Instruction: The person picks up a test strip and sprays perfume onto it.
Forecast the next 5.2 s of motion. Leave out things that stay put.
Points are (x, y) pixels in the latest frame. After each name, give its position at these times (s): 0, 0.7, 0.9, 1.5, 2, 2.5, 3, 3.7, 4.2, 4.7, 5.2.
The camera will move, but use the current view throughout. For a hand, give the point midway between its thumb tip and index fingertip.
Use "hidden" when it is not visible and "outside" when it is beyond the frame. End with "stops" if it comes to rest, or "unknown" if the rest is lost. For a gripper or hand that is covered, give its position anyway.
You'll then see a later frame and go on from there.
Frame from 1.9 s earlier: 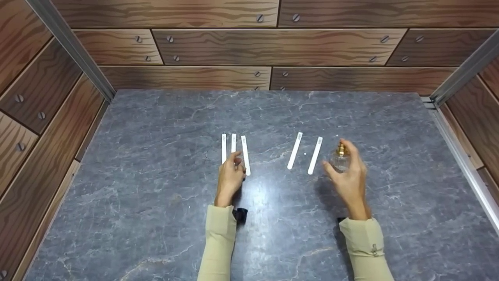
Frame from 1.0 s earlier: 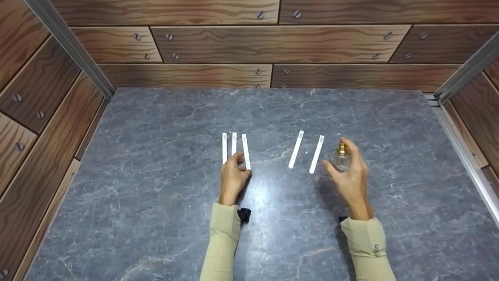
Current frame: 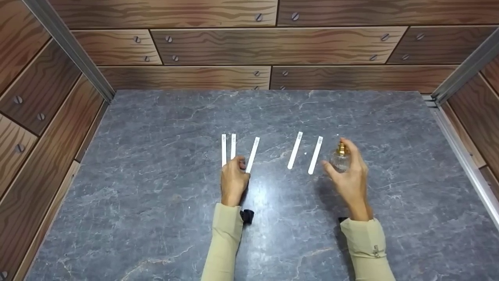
white paper test strip: (253, 156) (257, 158) (259, 159) (261, 157) (262, 151) (268, 153) (278, 155) (286, 157) (292, 159) stops
left hand: (252, 170) (252, 171) (253, 171) (262, 173) (266, 170) (273, 172) (281, 174) (288, 176) (295, 178) stops

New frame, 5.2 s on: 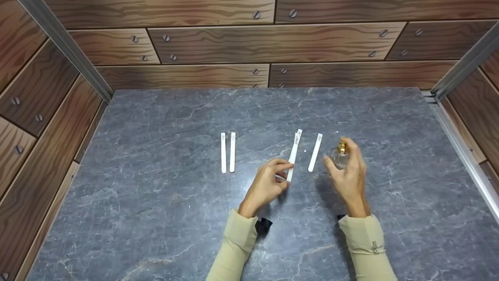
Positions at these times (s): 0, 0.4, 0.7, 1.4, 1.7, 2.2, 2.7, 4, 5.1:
white paper test strip: (293, 157) (290, 155) (285, 156) (279, 152) (277, 149) (274, 145) (274, 144) (278, 150) (278, 150)
left hand: (296, 177) (293, 174) (291, 174) (286, 170) (285, 167) (283, 162) (283, 160) (270, 158) (244, 160)

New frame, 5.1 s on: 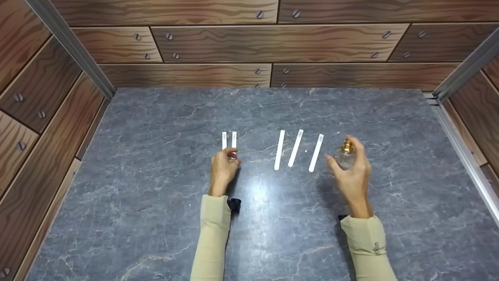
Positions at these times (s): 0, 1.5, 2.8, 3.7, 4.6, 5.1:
white paper test strip: (234, 147) (241, 149) (245, 145) (255, 151) (261, 158) (264, 158)
left hand: (245, 159) (239, 161) (249, 160) (262, 167) (268, 175) (272, 176)

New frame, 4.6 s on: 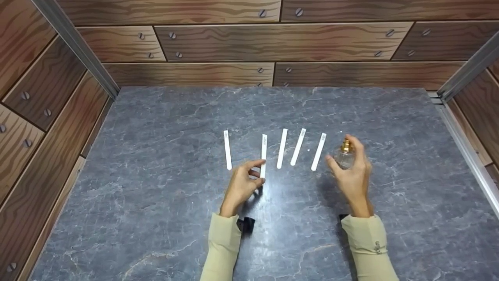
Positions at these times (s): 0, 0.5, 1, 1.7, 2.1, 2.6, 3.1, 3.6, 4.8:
white paper test strip: (264, 157) (267, 156) (276, 158) (284, 160) (287, 161) (289, 161) (288, 161) (288, 161) (285, 157)
glass perfume bottle with gold sprayer: (345, 155) (346, 154) (341, 156) (335, 156) (333, 156) (333, 157) (336, 157) stops
left hand: (271, 174) (274, 175) (283, 177) (289, 179) (292, 180) (294, 181) unknown
right hand: (341, 150) (342, 150) (337, 150) (331, 152) (329, 152) (329, 152) (333, 152) stops

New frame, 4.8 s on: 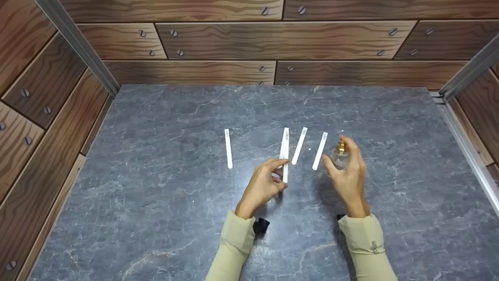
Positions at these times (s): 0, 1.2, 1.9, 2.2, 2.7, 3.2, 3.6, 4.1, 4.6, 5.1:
white paper test strip: (286, 156) (274, 150) (269, 148) (267, 146) (264, 145) stops
left hand: (294, 175) (285, 168) (281, 164) (278, 163) (276, 162) (273, 161) (273, 161) (270, 160) (265, 160) (263, 160)

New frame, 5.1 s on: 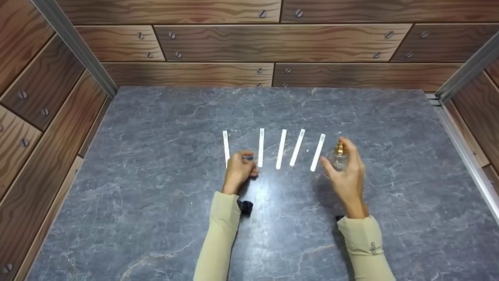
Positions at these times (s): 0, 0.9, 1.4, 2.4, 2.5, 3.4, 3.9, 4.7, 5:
white paper test strip: (226, 150) (226, 150) (226, 150) (226, 149) (226, 148) (237, 148) (239, 141) (265, 154) (274, 156)
left hand: (261, 162) (238, 162) (229, 162) (235, 166) (235, 166) (239, 170) (247, 163) (269, 177) (277, 179)

